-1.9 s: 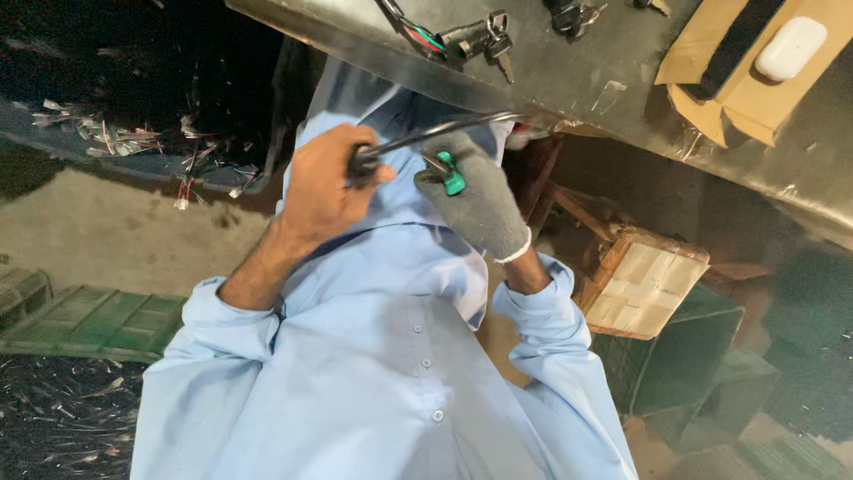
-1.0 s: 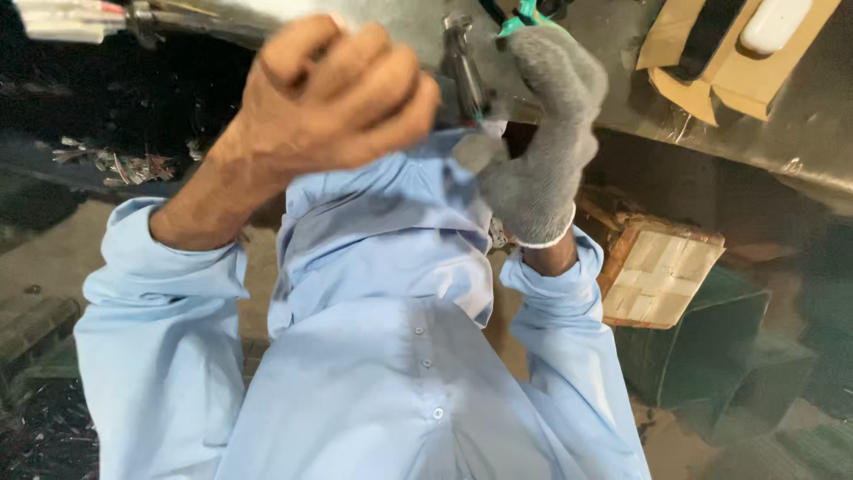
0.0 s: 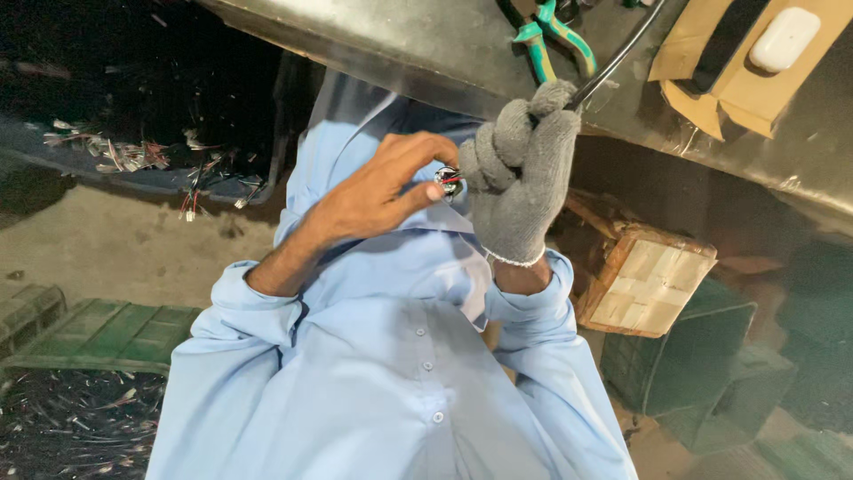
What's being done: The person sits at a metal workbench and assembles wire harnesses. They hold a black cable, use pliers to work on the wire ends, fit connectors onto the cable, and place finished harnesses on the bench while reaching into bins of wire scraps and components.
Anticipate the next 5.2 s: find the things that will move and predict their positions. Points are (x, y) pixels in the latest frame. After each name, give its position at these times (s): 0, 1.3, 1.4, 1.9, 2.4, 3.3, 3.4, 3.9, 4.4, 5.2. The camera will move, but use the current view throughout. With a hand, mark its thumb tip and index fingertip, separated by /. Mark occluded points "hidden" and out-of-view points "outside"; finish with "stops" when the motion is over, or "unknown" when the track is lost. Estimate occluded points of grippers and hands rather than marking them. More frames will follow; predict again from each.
green-handled needle-nose pliers: (542, 31) (542, 31) (542, 31) (542, 31) (542, 31) (542, 31) (542, 31) (532, 47) (435, 161) (440, 179)
black ignition switch harness: (546, 117) (441, 160) (448, 162) (512, 114) (527, 137) (509, 119) (508, 112) (489, 98) (485, 111) (463, 99)
left hand: (443, 192)/(453, 158) (383, 117)/(335, 98) (421, 159)/(389, 140) (430, 185)/(426, 142) (425, 184)/(425, 156) (435, 176)/(440, 153) (435, 172)/(440, 151) (422, 157)/(416, 116) (418, 182)/(405, 142) (420, 170)/(394, 125)
right hand: (571, 125)/(534, 125) (452, 179)/(450, 150) (440, 189)/(439, 152) (455, 155)/(448, 145) (434, 173)/(448, 143) (447, 168)/(451, 150) (448, 164)/(451, 151) (514, 103)/(552, 66) (424, 168)/(433, 134) (419, 189)/(434, 170)

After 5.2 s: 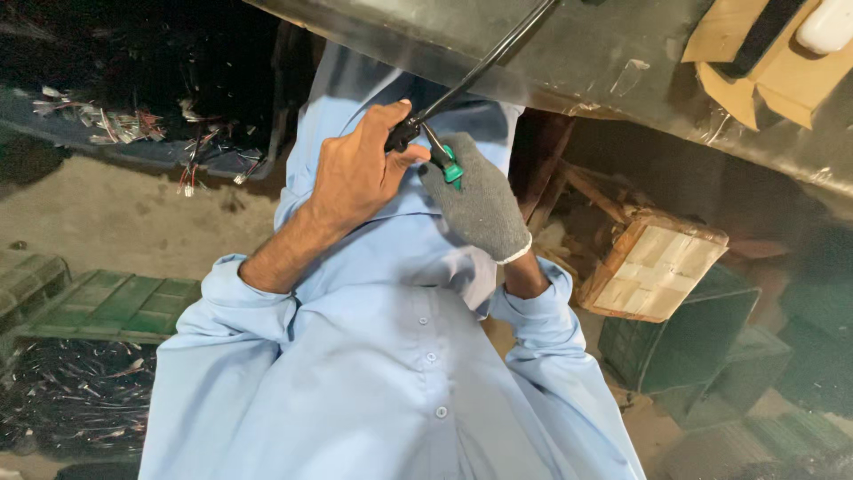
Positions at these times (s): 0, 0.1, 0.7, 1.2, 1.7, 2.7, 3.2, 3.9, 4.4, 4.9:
green-handled needle-nose pliers: (448, 164) (448, 160) (439, 152) (430, 135) (445, 145) (516, 11) (517, 8) (523, 13) stops
black ignition switch harness: hidden hidden hidden hidden hidden hidden hidden (508, 57) (473, 134) (504, 76)
left hand: (426, 153)/(400, 103) (424, 151)/(401, 104) (411, 130)/(410, 98) (413, 120)/(398, 78) (415, 138)/(404, 105) (311, 39)/outside unknown
right hand: (425, 172)/(441, 151) (426, 166)/(445, 149) (418, 157)/(435, 146) (407, 144)/(429, 131) (415, 147)/(432, 117) (471, 32)/outside (507, 20)/outside (555, 90)/(544, 80) (469, 155)/(471, 120) (465, 133)/(457, 119)

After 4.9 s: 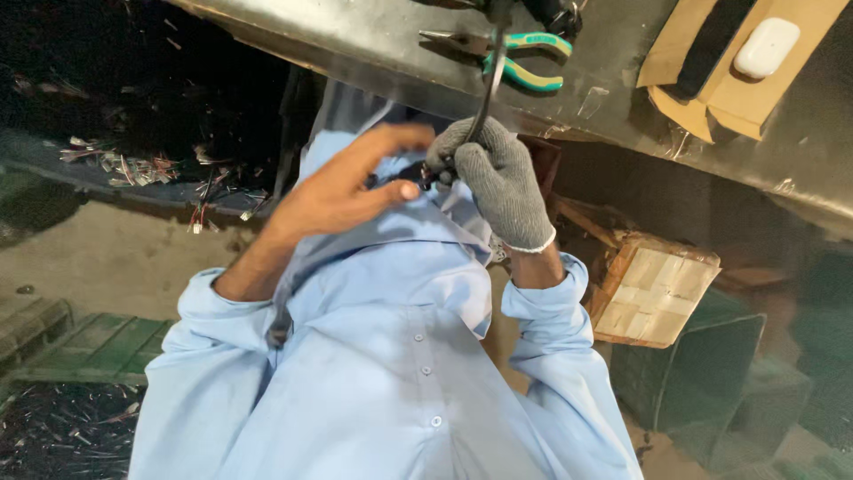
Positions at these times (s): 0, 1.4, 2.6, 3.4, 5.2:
green-handled needle-nose pliers: (496, 52) (496, 52) (436, 165) (430, 180) (491, 68)
black ignition switch harness: (485, 107) (511, 121) (472, 109) (453, 96) hidden
left hand: (399, 185)/(401, 132) (437, 185)/(449, 155) (405, 184)/(399, 158) (406, 164)/(395, 133) (273, 98)/(207, 57)
right hand: (453, 157)/(445, 145) (451, 166)/(453, 161) (427, 175)/(422, 147) (406, 185)/(424, 177) (456, 91)/(495, 38)

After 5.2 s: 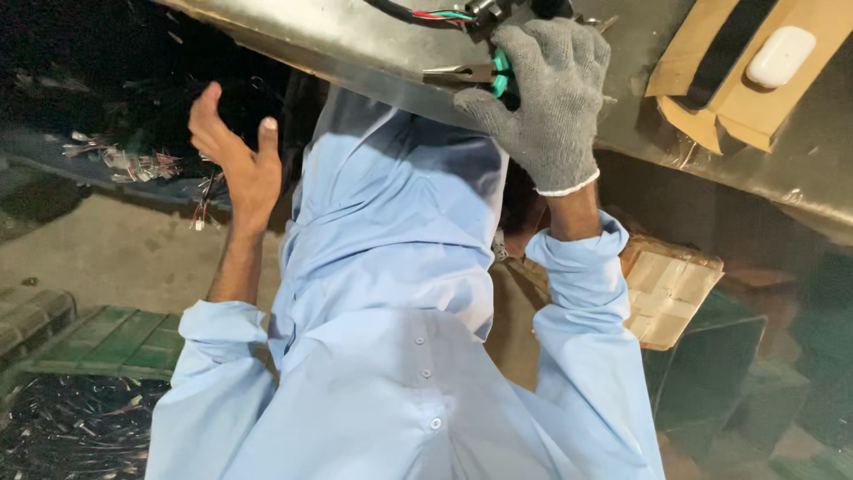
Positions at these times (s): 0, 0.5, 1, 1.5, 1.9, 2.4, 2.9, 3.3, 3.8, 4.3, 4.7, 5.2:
green-handled needle-nose pliers: (497, 73) (508, 65) (508, 65) (508, 65) (508, 65) (508, 65) (508, 65) (508, 65) (508, 65) (508, 65) (507, 117) (436, 163)
black ignition switch harness: (400, 13) outside (448, 177) (440, 166) (518, 119) (536, 158) (551, 203) (538, 179) (527, 149) (511, 130) (483, 87) (495, 118)
left hand: (276, 99)/(209, 57) (373, 9)/outside (422, 170)/(391, 133) (381, 124)/(334, 116) (442, 205)/(433, 150) (424, 181)/(411, 154) (417, 180)/(416, 160) (423, 188)/(432, 167) (429, 186)/(433, 163) (432, 180)/(434, 161) (420, 151)/(413, 110) (416, 184)/(405, 152)
right hand: (461, 96)/(502, 43) (523, 78)/(581, 31) (475, 184)/(464, 170) (438, 178)/(439, 158) (471, 152)/(464, 155) (457, 169)/(466, 156) (444, 184)/(472, 178) (438, 183)/(460, 165) (444, 178)/(450, 161) (449, 171)/(448, 157) (479, 107)/(519, 79) (423, 166)/(420, 129)

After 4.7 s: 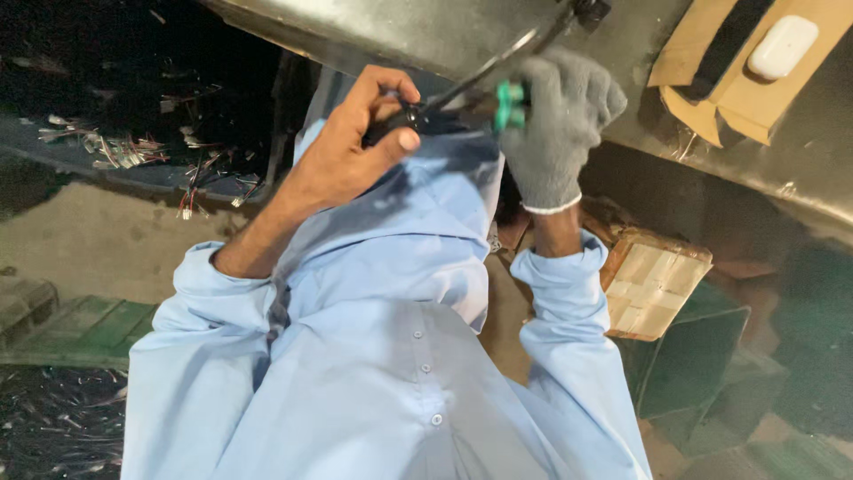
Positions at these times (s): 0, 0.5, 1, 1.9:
green-handled needle-nose pliers: (507, 105) (433, 152) (443, 160) (429, 167)
black ignition switch harness: (481, 75) (493, 106) (485, 107) (478, 94)
left hand: (417, 140)/(410, 97) (412, 174)/(401, 140) (408, 161)/(407, 142) (408, 148)/(396, 111)
right hand: (477, 95)/(519, 67) (418, 156)/(416, 117) (425, 167)/(426, 138) (408, 172)/(429, 154)

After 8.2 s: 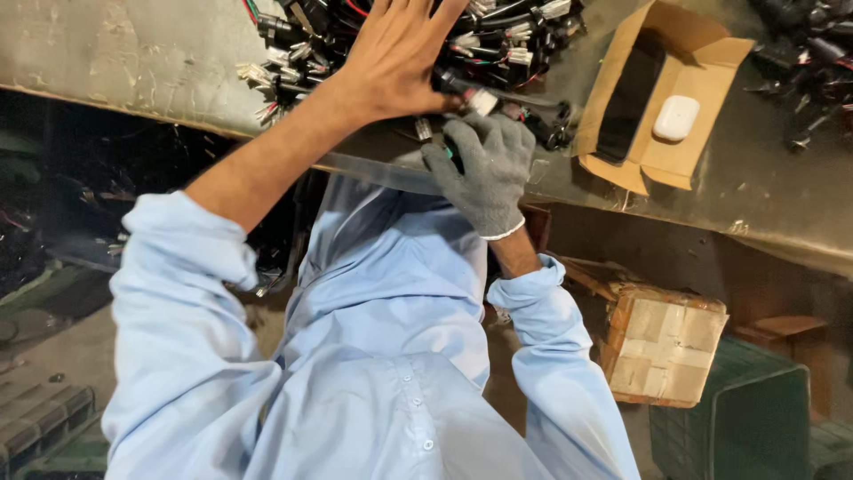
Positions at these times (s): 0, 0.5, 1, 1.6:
green-handled needle-nose pliers: (449, 149) (452, 142) (466, 140) (466, 140)
black ignition switch harness: hidden hidden (498, 56) (491, 169)
right hand: (424, 144)/(447, 117) (431, 150)/(457, 123) (450, 170)/(450, 136) (509, 171)/(480, 164)

